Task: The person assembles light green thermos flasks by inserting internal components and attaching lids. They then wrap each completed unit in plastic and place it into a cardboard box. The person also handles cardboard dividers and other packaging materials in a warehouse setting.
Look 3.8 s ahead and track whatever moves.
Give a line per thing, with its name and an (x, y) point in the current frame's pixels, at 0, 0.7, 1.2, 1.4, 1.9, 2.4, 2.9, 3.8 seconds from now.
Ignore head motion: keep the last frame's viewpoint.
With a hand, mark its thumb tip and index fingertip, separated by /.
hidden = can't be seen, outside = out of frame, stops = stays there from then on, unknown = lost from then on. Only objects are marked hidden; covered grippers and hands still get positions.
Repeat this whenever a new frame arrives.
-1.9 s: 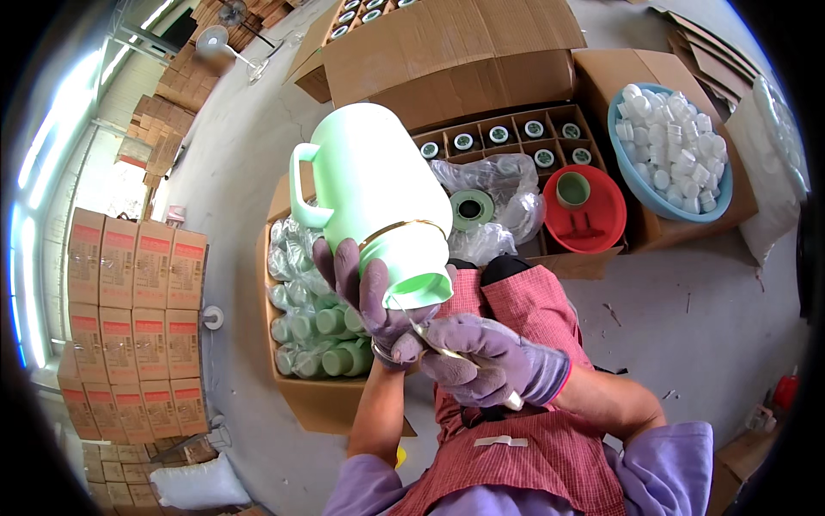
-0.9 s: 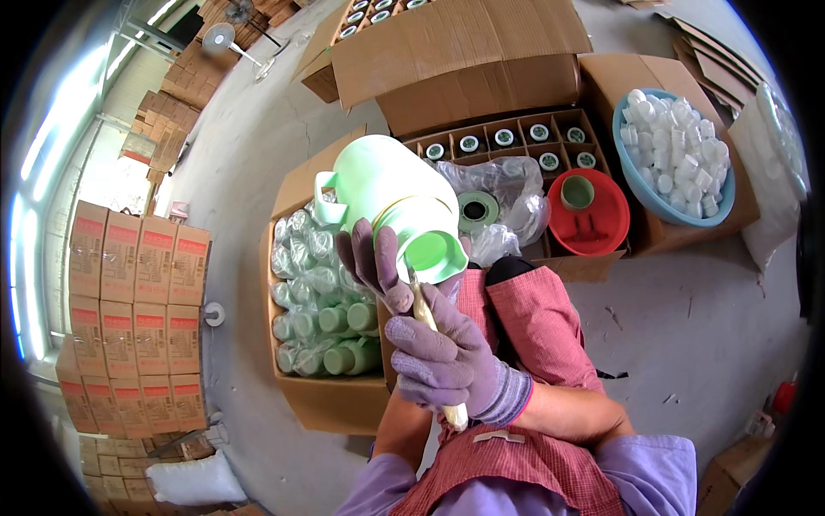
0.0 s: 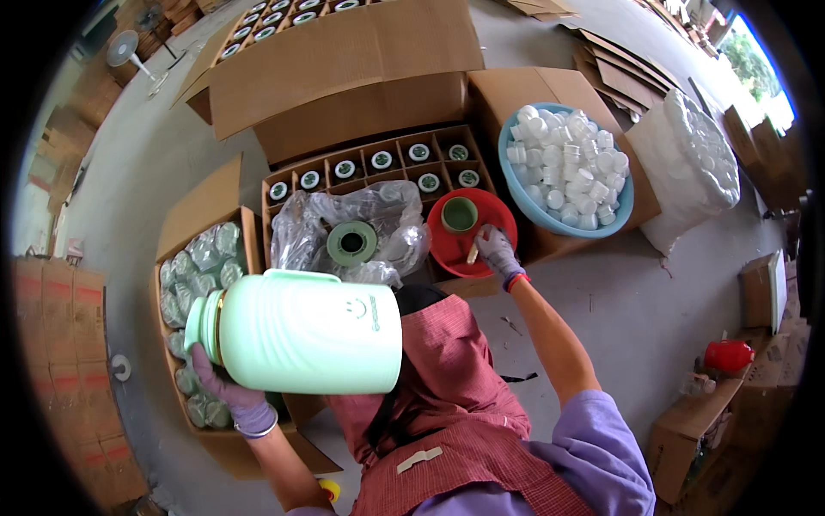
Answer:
light green thermos body: (303, 333) (318, 330) (336, 332) (291, 304) (298, 294) (348, 364) (425, 399) (439, 349)
silver glass thermos liner: (429, 183) (429, 183) (431, 184) (431, 182) (430, 169) (447, 407) (440, 378) (427, 327)
left hand: (193, 346)/(207, 306) (242, 318)/(220, 294) (240, 316)/(237, 284) (270, 336)/(231, 323) (249, 334)/(238, 317) (289, 355)/(268, 334) (367, 375)/(378, 338) (413, 460)/(337, 373)
right hand: (475, 239)/(480, 234) (450, 219)/(450, 209) (429, 190)/(425, 178) (426, 194)/(423, 185) (454, 166)/(447, 128) (449, 419)/(434, 368) (503, 392)/(485, 379) (414, 360)/(404, 328)

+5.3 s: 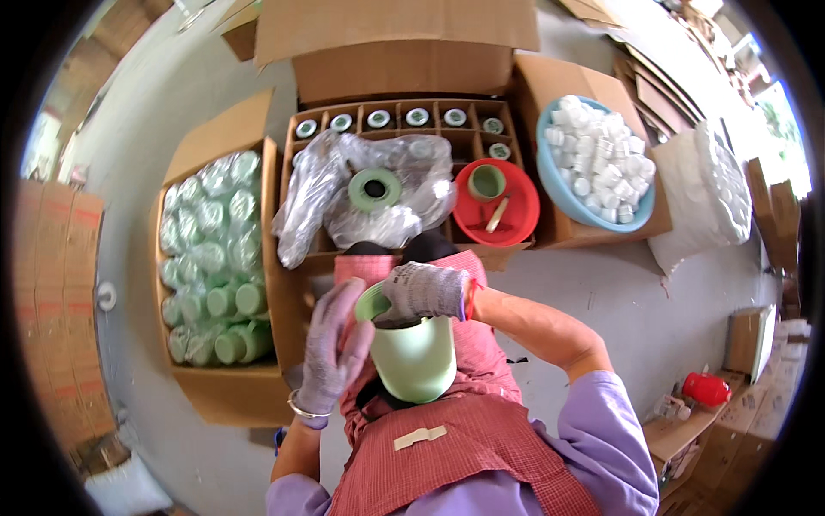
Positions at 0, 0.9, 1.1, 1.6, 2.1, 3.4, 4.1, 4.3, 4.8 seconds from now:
light green thermos body: (412, 348) (409, 333) (407, 335) (407, 335) (407, 335) (408, 344) (460, 344) (448, 351) (444, 303)
green thermos base with black center: (375, 190) (374, 192) (379, 161) (351, 183) (341, 188) (398, 294) (504, 309) (495, 325) (515, 303)
left hand: (369, 327)/(358, 295) (395, 341)/(393, 300) (359, 280)/(360, 250) (300, 190)/(348, 166) (293, 208)/(329, 172) (394, 333)/(401, 290) (414, 330)/(430, 327) (409, 334)/(420, 320) (414, 317)/(432, 293)
right hand: (381, 320)/(401, 302) (371, 210)/(373, 191) (388, 171)/(389, 154) (377, 199)/(343, 188) (368, 223)/(337, 178) (397, 248)/(386, 241) (499, 311)/(495, 281) (492, 307)/(465, 273) (485, 289)/(486, 248)

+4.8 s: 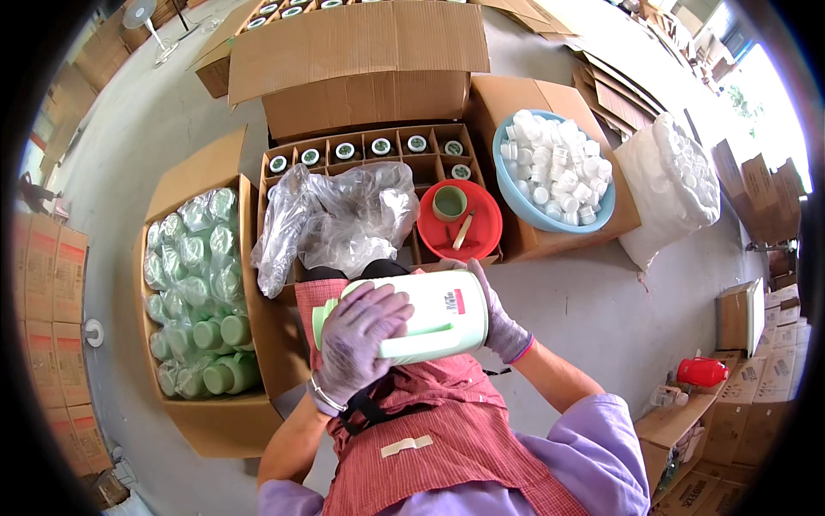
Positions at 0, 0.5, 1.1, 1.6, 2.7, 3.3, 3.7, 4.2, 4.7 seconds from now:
light green thermos body: (415, 319) (395, 327) (314, 338) (319, 331) (330, 334) (364, 337) (365, 365) (290, 312) (309, 263)
green thermos base with black center: (480, 310) (451, 311) (344, 304) (358, 304) (365, 316) (404, 303) (370, 320) (236, 268) hidden
red-handled tool: (446, 241) (446, 241) (446, 241) (430, 260) (415, 329) (412, 283) (433, 253) (469, 236) (469, 236)
left hand: (384, 330)/(399, 306) (352, 305)/(359, 293) (256, 323)/(259, 318) (284, 302)/(291, 299) (287, 302)/(306, 302) (313, 325)/(324, 320) (325, 367)/(330, 330) (272, 343)/(282, 330) (291, 309)/(299, 304)
right hand: (450, 299)/(448, 262) (451, 298)/(433, 263) (461, 259)/(459, 244) (428, 272)/(414, 264) (412, 322)/(398, 316) (407, 310)/(413, 288) (417, 277)/(415, 268) (484, 200)/(489, 187) (452, 202)/(451, 166)

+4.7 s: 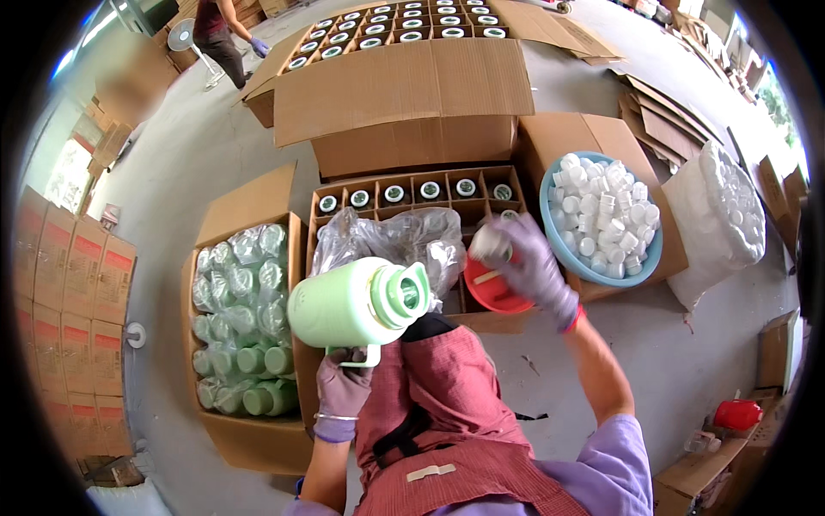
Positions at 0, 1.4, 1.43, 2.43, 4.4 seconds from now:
light green thermos body: (355, 306) (361, 294) (360, 293) (426, 402) (423, 412)
white plastic stopper: (490, 245) (433, 279) (433, 278) hidden hidden
green cup lid: hidden (444, 252) (439, 252) (421, 336) (417, 360)
clear plastic bag: (338, 239) (338, 239) (338, 239) (338, 239) (372, 268)
left hand: (333, 352)/(341, 348) (347, 339)/(358, 330) (348, 338)/(360, 330) (396, 426)/(396, 405) (348, 305)/(347, 294)
right hand: (496, 259)/(495, 222) (463, 269)/(479, 231) (449, 281)/(469, 236) (403, 324)/(390, 315) (424, 277)/(421, 248)

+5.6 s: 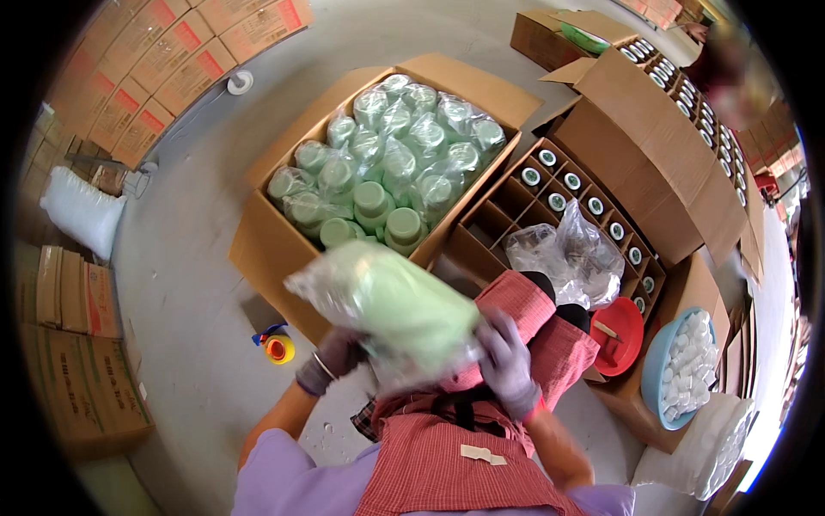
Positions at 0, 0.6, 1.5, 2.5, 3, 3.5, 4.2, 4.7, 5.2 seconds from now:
light green thermos body: (400, 307) (373, 256) stops
light green thermos body: (351, 240) (351, 240) (343, 231) (424, 245) (534, 282) (558, 302) (595, 222) (601, 207) (611, 213)
wooden-handled knife: (607, 330) (607, 330) (607, 330) (593, 335) (587, 338) (622, 355) (614, 334) (610, 310) (598, 373)
green cup lid: (333, 281) (371, 265) stops
green cup lid: (338, 233) (338, 233) (457, 243) (630, 320) stops
clear plastic bag: (384, 317) (372, 261) stops
left hand: (361, 329)/(372, 316) (343, 263)/(345, 251) (358, 223)/(362, 218) (356, 210)/(358, 186) (517, 274)/(500, 221) (540, 333)/(558, 246) (589, 303)/(626, 270) (589, 297)/(623, 282) (585, 297)/(612, 274)
right hand: (478, 349)/(477, 332) (505, 309)/(506, 293) (461, 273)/(463, 244) (599, 326)/(605, 320) (590, 327)/(599, 327) (612, 362)/(616, 352) (613, 356)/(621, 332) (605, 331)/(614, 327) (599, 338)/(578, 349)

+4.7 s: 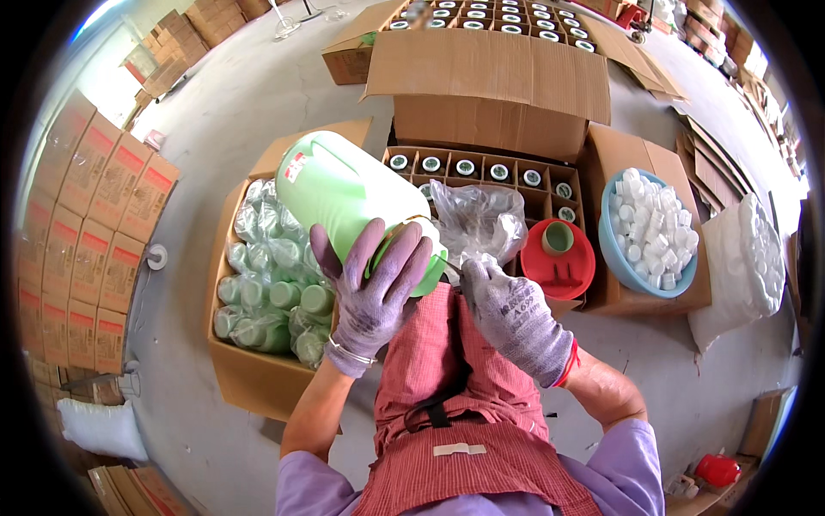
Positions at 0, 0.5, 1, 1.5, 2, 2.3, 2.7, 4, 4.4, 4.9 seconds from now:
light green thermos body: (357, 209) (361, 209) (352, 201) (380, 204) (406, 211) (407, 214) (395, 238) (466, 354) stops
wooden-handled knife: (454, 270) (464, 331) (464, 340) (457, 345) (440, 343) (448, 335) (552, 295) (549, 255) stops
green thermos base with black center: hidden hidden hidden hidden hidden hidden hidden (472, 314) (452, 244) (465, 220)
left hand: (417, 276)/(424, 247) (416, 278)/(400, 251) (417, 280)/(397, 259) (425, 286)/(391, 252) (453, 270)/(389, 235) (411, 265)/(389, 225) (318, 248)/(314, 218) (391, 297)/(408, 273) (421, 252)/(455, 238) (478, 252)/(473, 213)
right hand: (468, 288)/(474, 279) (438, 307)/(434, 325) (430, 308)/(433, 312) (418, 315)/(397, 337) (418, 288)/(418, 295) (422, 289)/(401, 309) (544, 274)/(536, 278) (531, 310)/(533, 280) (481, 273)/(486, 225) (483, 214)/(470, 207)

